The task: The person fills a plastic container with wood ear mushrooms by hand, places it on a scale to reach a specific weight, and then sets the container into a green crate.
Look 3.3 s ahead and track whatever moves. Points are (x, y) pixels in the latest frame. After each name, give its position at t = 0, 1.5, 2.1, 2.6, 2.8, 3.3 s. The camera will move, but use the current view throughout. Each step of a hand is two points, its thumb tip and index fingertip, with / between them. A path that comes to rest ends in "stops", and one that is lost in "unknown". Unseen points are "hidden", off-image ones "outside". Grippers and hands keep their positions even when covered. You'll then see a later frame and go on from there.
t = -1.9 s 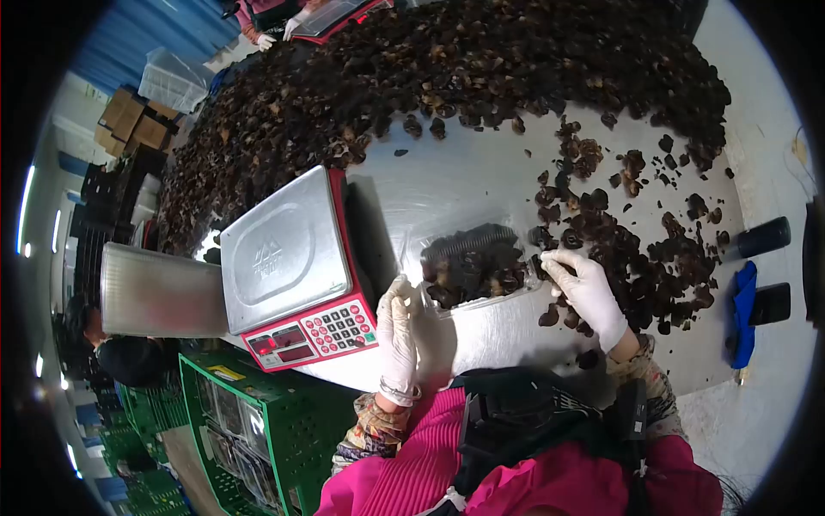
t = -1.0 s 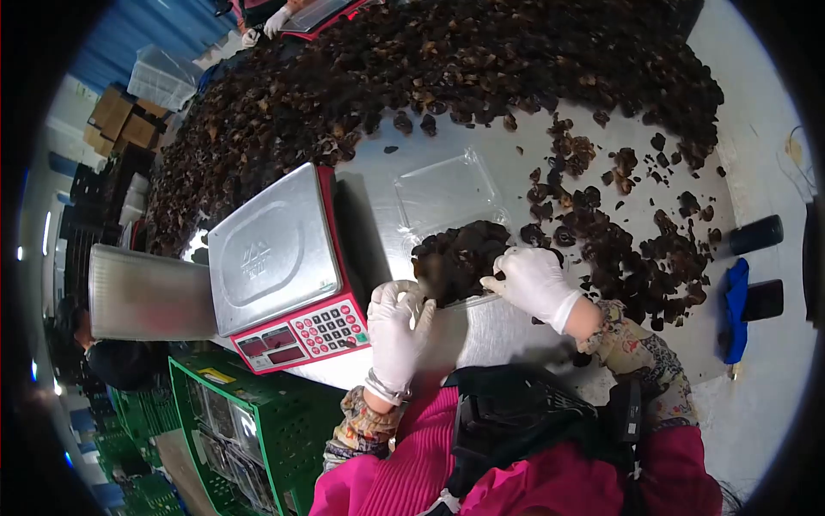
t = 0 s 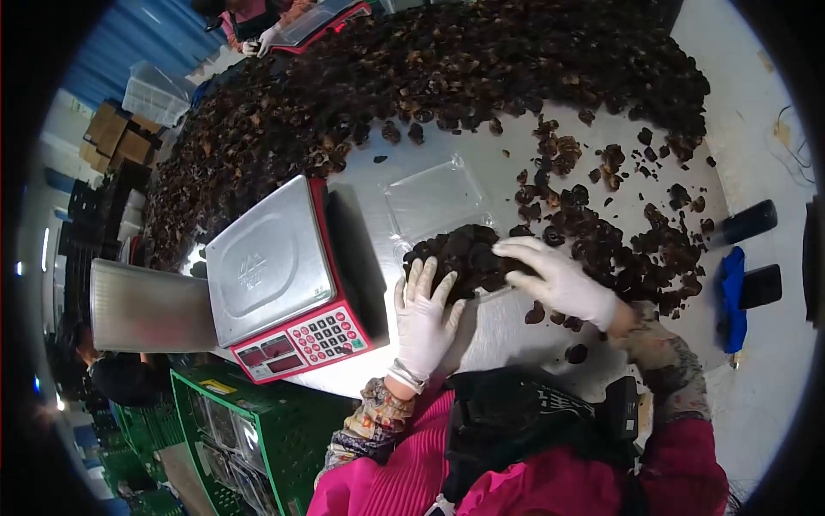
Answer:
clear plastic clamshell filled with mushrooms: (454, 254) (444, 255) (443, 252) (273, 281) stops
left hand: (461, 303)/(453, 272) (340, 237)/(350, 217) (402, 302)/(402, 286) (248, 340)/(248, 337) (245, 337)/(251, 335) (180, 353)/(182, 340)
right hand: (515, 284)/(504, 256) (491, 285)/(490, 273) (507, 252)/(502, 258) (327, 275)/(328, 280) (316, 271)/(318, 275) (340, 235)/(340, 236)

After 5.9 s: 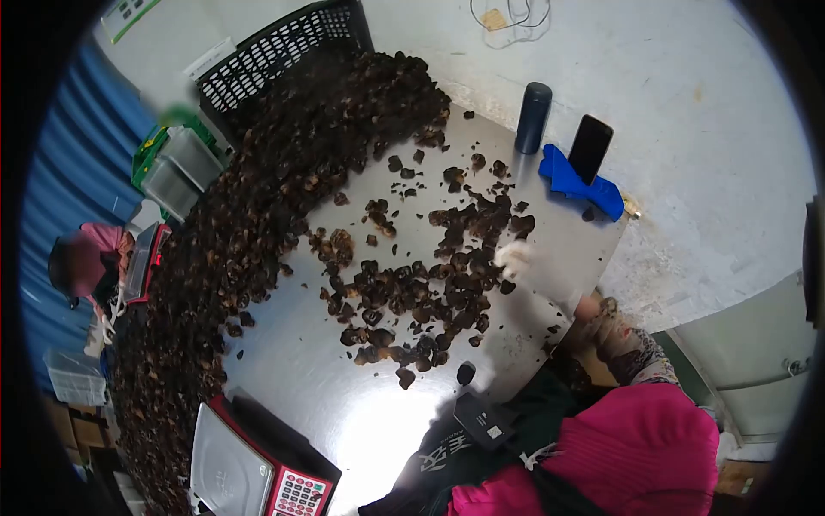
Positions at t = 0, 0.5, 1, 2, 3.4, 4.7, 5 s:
empty clear plastic clamshell: hidden (158, 452) (219, 450) stops
handful of wood ear mushrooms: hidden hidden hidden (398, 392) (399, 377) (404, 368) (401, 359)

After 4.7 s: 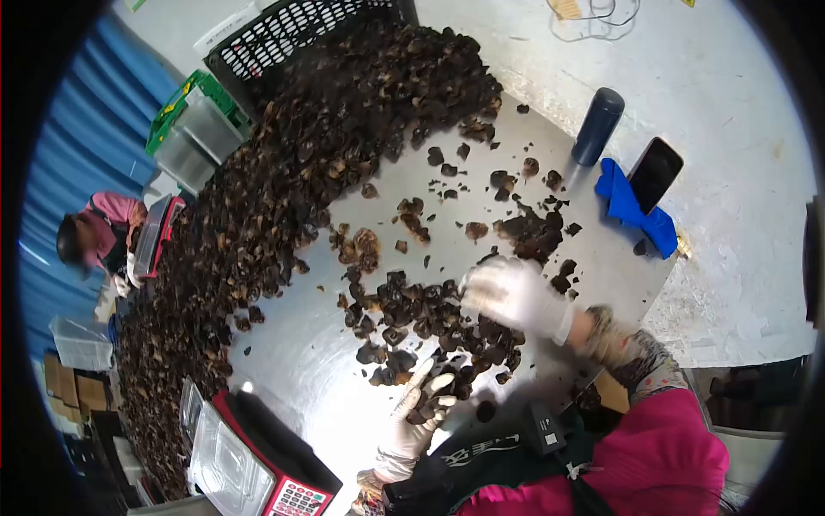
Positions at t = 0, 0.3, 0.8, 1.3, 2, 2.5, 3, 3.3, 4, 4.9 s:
handful of wood ear mushrooms: (424, 405) (421, 395) (415, 397) (430, 382) (413, 377) (426, 370) (426, 369) (431, 377) (429, 382) (405, 377)
left hand: (411, 387)/(430, 369) (402, 378)/(421, 375) (400, 384)/(417, 369) (428, 377)/(434, 351) (404, 367)/(414, 354) (422, 357)/(425, 325) (417, 355)/(421, 356) (419, 360)/(424, 361) (403, 361)/(430, 349) (394, 363)/(403, 340)
right hand: (471, 304)/(469, 284) (472, 246)/(460, 235) (525, 168)/(516, 172) (439, 349)/(426, 340) (479, 190)/(463, 179) (428, 318)/(419, 300) (495, 214)/(491, 208) (472, 275)/(466, 255) (456, 258)/(450, 258) (396, 236)/(394, 241)

